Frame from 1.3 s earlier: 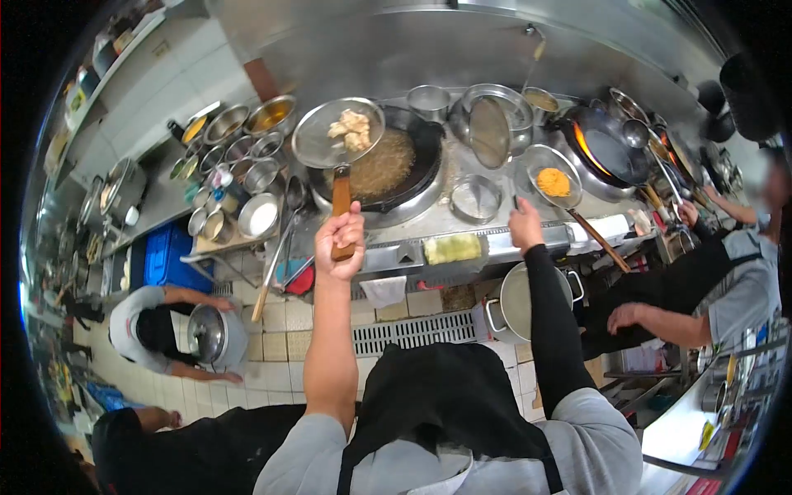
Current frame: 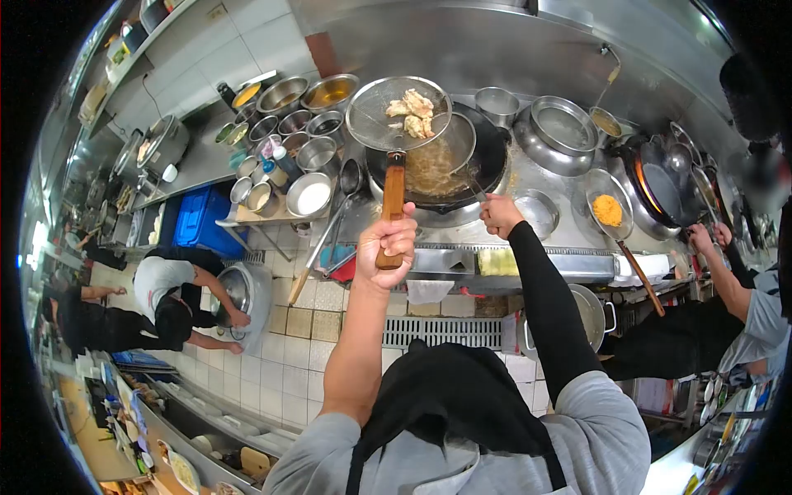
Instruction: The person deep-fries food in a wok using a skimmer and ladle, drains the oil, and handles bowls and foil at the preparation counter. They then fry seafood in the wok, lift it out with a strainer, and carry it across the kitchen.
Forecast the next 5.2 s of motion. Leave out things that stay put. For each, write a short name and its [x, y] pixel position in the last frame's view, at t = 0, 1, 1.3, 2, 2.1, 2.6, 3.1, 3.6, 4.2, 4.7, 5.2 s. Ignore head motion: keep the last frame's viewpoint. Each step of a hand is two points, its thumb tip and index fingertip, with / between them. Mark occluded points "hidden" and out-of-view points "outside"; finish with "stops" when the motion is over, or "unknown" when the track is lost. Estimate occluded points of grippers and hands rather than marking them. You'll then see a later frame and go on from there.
large mesh strainer with wooden handle: [397, 136] [406, 149] [403, 153] [340, 144] [332, 143] [311, 139] [313, 115] [431, 149] [564, 168] [541, 239] [541, 207]
fine mesh skimmer with wire handle: [445, 151] [542, 141] [557, 174] [533, 208] stops
long-handled steel ladle: [334, 220] [334, 220] [334, 220] [334, 220] [334, 220] [342, 206] [357, 255] [549, 247] [581, 223] [542, 259] [596, 252]
bunch of fried seafood pieces: [412, 113] [416, 132] [414, 133] [353, 127] [344, 127] [322, 124] [324, 100] [450, 132] [587, 153] [560, 218] [613, 200]
left hand: [394, 224]/[411, 207] [414, 207]/[426, 204] [405, 224]/[415, 216] [326, 222]/[339, 211] [314, 223]/[328, 212] [291, 207]/[305, 198] [305, 169]/[318, 163] [408, 231]/[421, 224] [526, 283]/[533, 267] [503, 295]/[513, 293] [509, 280]/[516, 271]
right hand: [487, 196]/[486, 205] [561, 227]/[564, 213] [541, 258]/[546, 248] [332, 310]/[333, 310] [308, 303]/[307, 303] [281, 263]/[289, 259] [308, 342]/[313, 339] [489, 346]/[514, 327] [575, 280]/[585, 263] [555, 299]/[555, 304] [607, 302]/[607, 303]

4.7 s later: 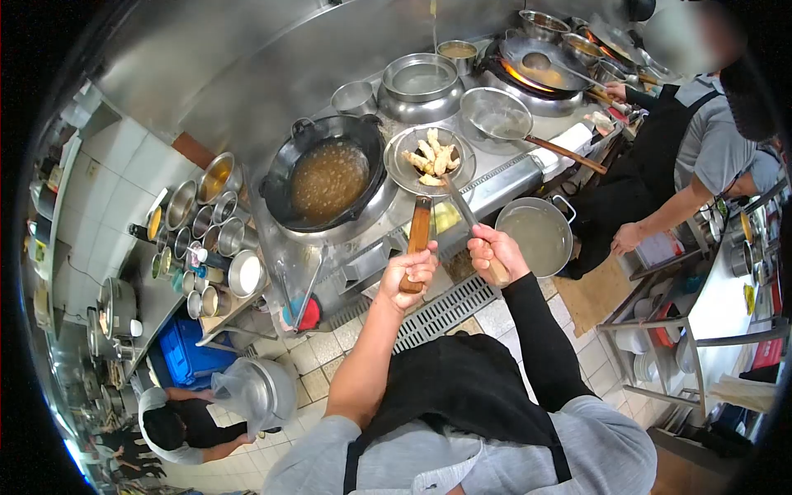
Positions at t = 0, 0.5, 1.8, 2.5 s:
large mesh strainer with wooden handle: [426, 186] [409, 160] [406, 146] [261, 121]
long-handled steel ladle: [458, 200] [498, 162] [467, 182] [491, 193]
bunch of fried seafood pieces: [432, 157] [462, 109] [433, 138] [443, 155]
left hand: [424, 254]/[434, 246] [421, 238]/[425, 226] [429, 237]/[420, 223] [284, 206]/[292, 200]
right hand: [478, 226]/[481, 230] [521, 197]/[521, 198] [495, 210]/[498, 225] [514, 237]/[494, 234]

